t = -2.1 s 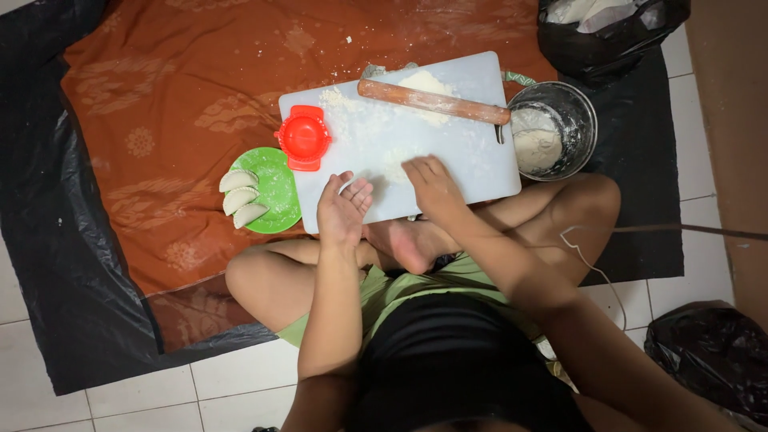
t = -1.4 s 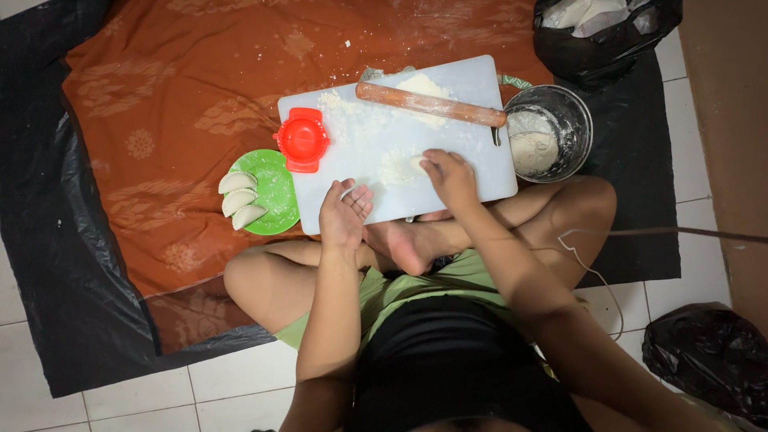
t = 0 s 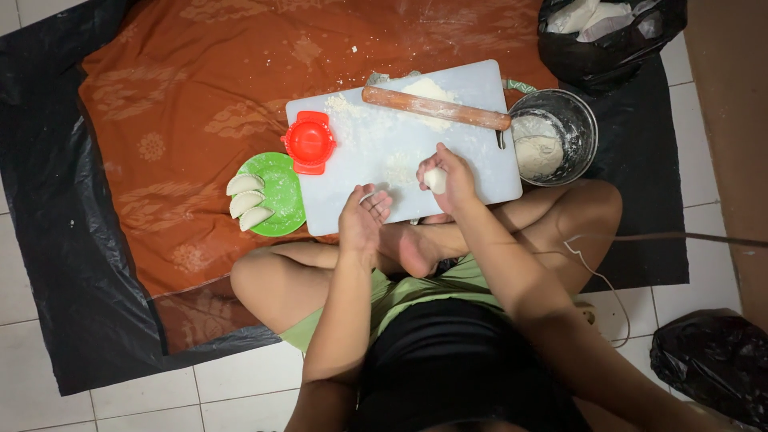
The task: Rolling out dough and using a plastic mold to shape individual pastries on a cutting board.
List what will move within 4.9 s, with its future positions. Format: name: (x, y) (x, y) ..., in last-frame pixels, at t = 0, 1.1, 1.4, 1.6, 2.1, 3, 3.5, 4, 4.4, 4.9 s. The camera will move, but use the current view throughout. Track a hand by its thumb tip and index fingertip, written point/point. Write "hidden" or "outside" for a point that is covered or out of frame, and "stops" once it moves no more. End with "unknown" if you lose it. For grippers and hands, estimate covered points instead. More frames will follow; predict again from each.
small piece of white dough: (434, 179) (409, 178) (443, 172) (424, 171) (408, 175) (382, 180) (442, 179) (392, 171) (412, 179) (434, 171)
left hand: (355, 184)/(369, 186) (391, 145)/(408, 161) (393, 165)/(403, 160) (413, 172)/(416, 154) (399, 162)/(411, 188) (397, 163)/(398, 183) (420, 163)/(422, 155) (405, 159)/(404, 156) (394, 153)/(405, 154) (423, 176)/(416, 151)
right hand: (442, 143)/(431, 168) (420, 180)/(400, 167) (419, 164)/(442, 164) (447, 156)/(434, 146) (434, 210)/(408, 174) (437, 184)/(412, 167) (419, 166)/(429, 178) (445, 183)/(419, 150) (426, 194)/(402, 169) (463, 148)/(438, 152)

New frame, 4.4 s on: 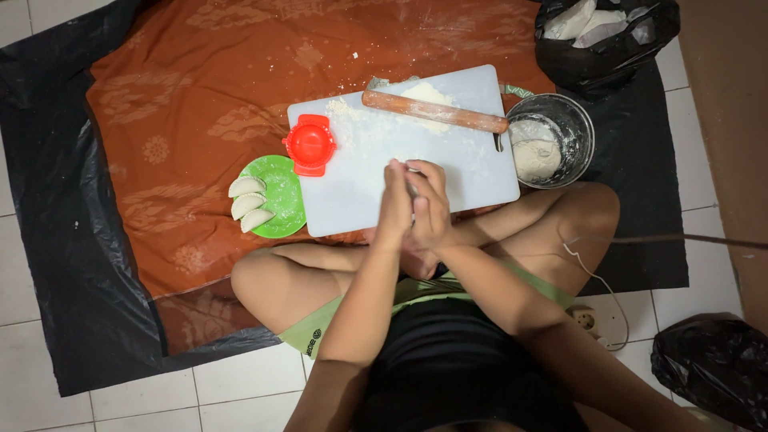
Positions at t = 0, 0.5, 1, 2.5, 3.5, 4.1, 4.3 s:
small piece of white dough: (410, 182) (433, 175) (389, 182) (438, 175) (446, 177) (372, 185) (400, 179)
left hand: (393, 157)/(404, 159) (421, 179)/(414, 155) (404, 163)/(395, 177) (392, 168)/(405, 169) (403, 170)/(410, 165) (383, 161)/(394, 175) (385, 158)/(398, 169)
right hand: (423, 197)/(400, 173) (461, 152)/(437, 157) (451, 199)/(416, 169) (412, 167)/(427, 181) (424, 158)/(433, 180) (435, 192)/(405, 186) (432, 197)/(404, 174)

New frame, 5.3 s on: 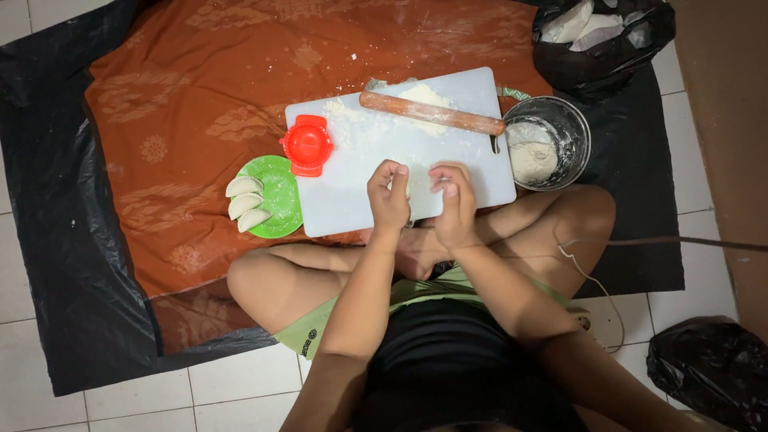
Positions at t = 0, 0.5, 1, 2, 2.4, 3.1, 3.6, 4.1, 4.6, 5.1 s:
small piece of white dough: (392, 185) (418, 172) (424, 174) (450, 177) (393, 188) (450, 181) (381, 188) (437, 197) (383, 180) (420, 183)
left hand: (404, 166)/(406, 180) (402, 156)/(407, 152) (413, 174)/(412, 163) (404, 163)/(410, 152) (381, 163)/(388, 170) (413, 181)/(417, 175) (406, 172)/(395, 189) (409, 176)/(424, 174) (394, 163)/(397, 175) (430, 180)/(419, 171)
right hand: (455, 183)/(430, 170) (429, 174)/(416, 171) (447, 159)/(431, 150) (431, 162)/(436, 177) (408, 204)/(411, 176) (426, 170)/(451, 174) (443, 195)/(419, 186) (414, 186)/(425, 198) (432, 185)/(413, 163) (427, 172)/(431, 191)

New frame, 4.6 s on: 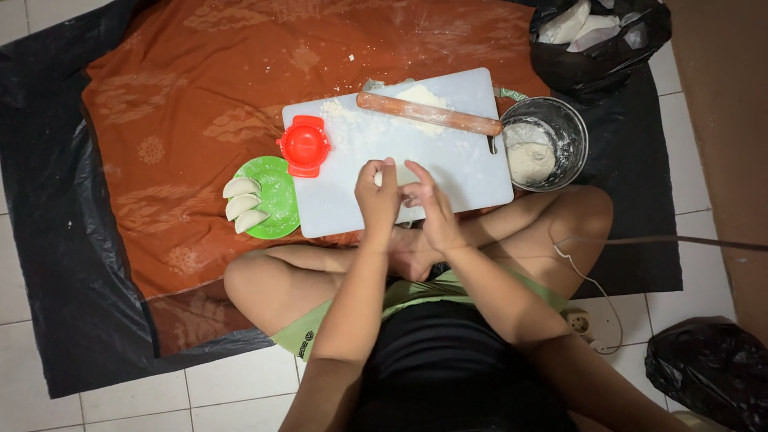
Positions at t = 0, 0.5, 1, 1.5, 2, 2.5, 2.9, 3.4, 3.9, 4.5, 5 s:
small piece of white dough: (379, 179) (417, 182) (395, 179) (417, 186) (413, 168) (402, 193) hidden hidden hidden hidden (406, 179)
left hand: (390, 161)/(393, 174) (426, 179)/(415, 170) (403, 165)/(407, 169) (402, 167)/(406, 160) (416, 171)/(404, 154) (389, 167)/(410, 178) (337, 170)/(364, 174) (330, 180)/(356, 182) (334, 184)/(354, 187) (329, 189)/(348, 193) (325, 191)/(343, 195)
right hand: (429, 184)/(409, 162) (423, 170)/(428, 189) (451, 175)/(425, 149) (430, 177)/(412, 187) (442, 167)/(425, 152) (416, 200)/(397, 182) (390, 149)/(401, 153) (388, 217)/(392, 185) (403, 172)/(392, 162) (399, 178)/(398, 157) (409, 192)/(404, 173)

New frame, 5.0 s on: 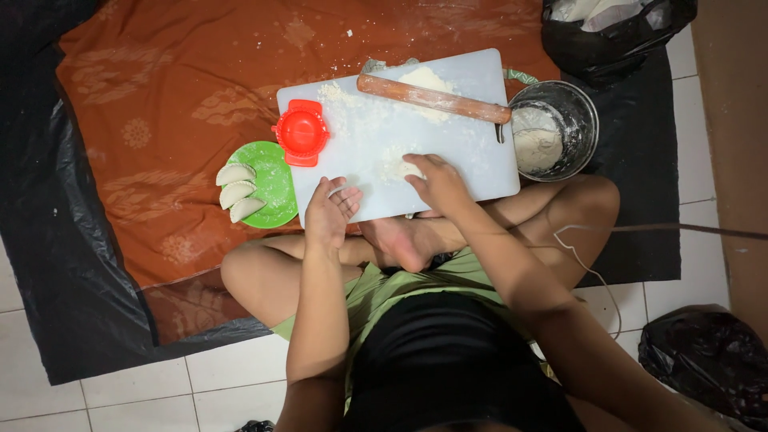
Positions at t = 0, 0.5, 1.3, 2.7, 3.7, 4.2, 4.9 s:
small piece of white dough: (409, 168) (416, 156) (428, 135) stops
wooden rolling pin: (434, 98) (434, 98) (425, 111) (425, 157) (431, 141) (433, 124) (430, 120)
left hand: (321, 176)/(340, 180) (318, 179)/(336, 183) (358, 161)/(341, 150) (398, 140)/(370, 115) (406, 122)/(372, 94) (392, 86)/(364, 64) (388, 83)/(363, 67)
right hand: (410, 179)/(405, 159) (399, 178)/(405, 147) (461, 120)/(451, 111) (436, 130)/(443, 111) (447, 112)/(454, 91) (448, 71)/(460, 49) (441, 65)/(457, 39)

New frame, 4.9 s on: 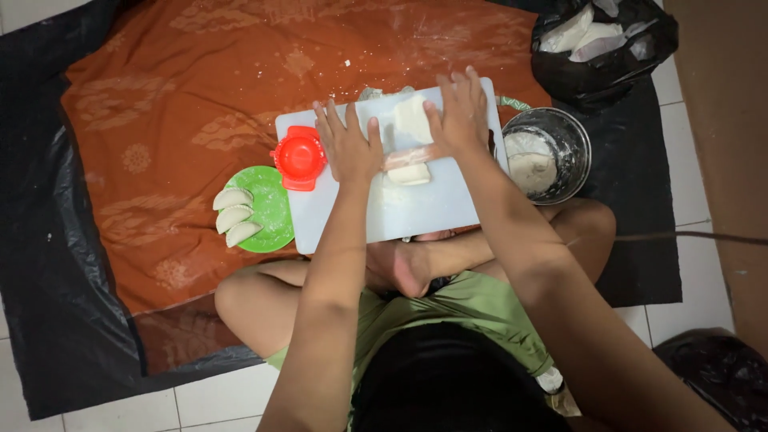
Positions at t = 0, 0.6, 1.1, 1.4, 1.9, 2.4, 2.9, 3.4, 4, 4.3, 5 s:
small piece of white dough: (408, 170) (408, 170) (408, 170) (408, 170) (408, 170) (410, 169) (407, 188) stops
wooden rolling pin: (415, 155) (417, 155) (424, 191) (414, 153) (426, 190) (473, 125) (452, 167) (423, 181) (419, 177) (429, 203) (425, 194)
left hand: (375, 121)/(351, 106) (385, 130)/(345, 101) (400, 199)/(370, 169) (384, 128)/(355, 106) (407, 207)/(376, 178) (420, 185)/(414, 173) (383, 207)/(364, 193) (391, 157)/(364, 135) (389, 150)/(362, 130) (405, 209)/(373, 180) (403, 201)/(374, 173)
right hand: (425, 103)/(440, 79) (434, 114)/(440, 93) (444, 196)/(447, 163) (424, 114)/(434, 96) (450, 197)/(445, 180) (502, 167)/(515, 148) (491, 192)/(495, 175) (441, 152)/(447, 136) (435, 139)/(447, 118) (442, 198)/(449, 171) (444, 201)/(448, 168)

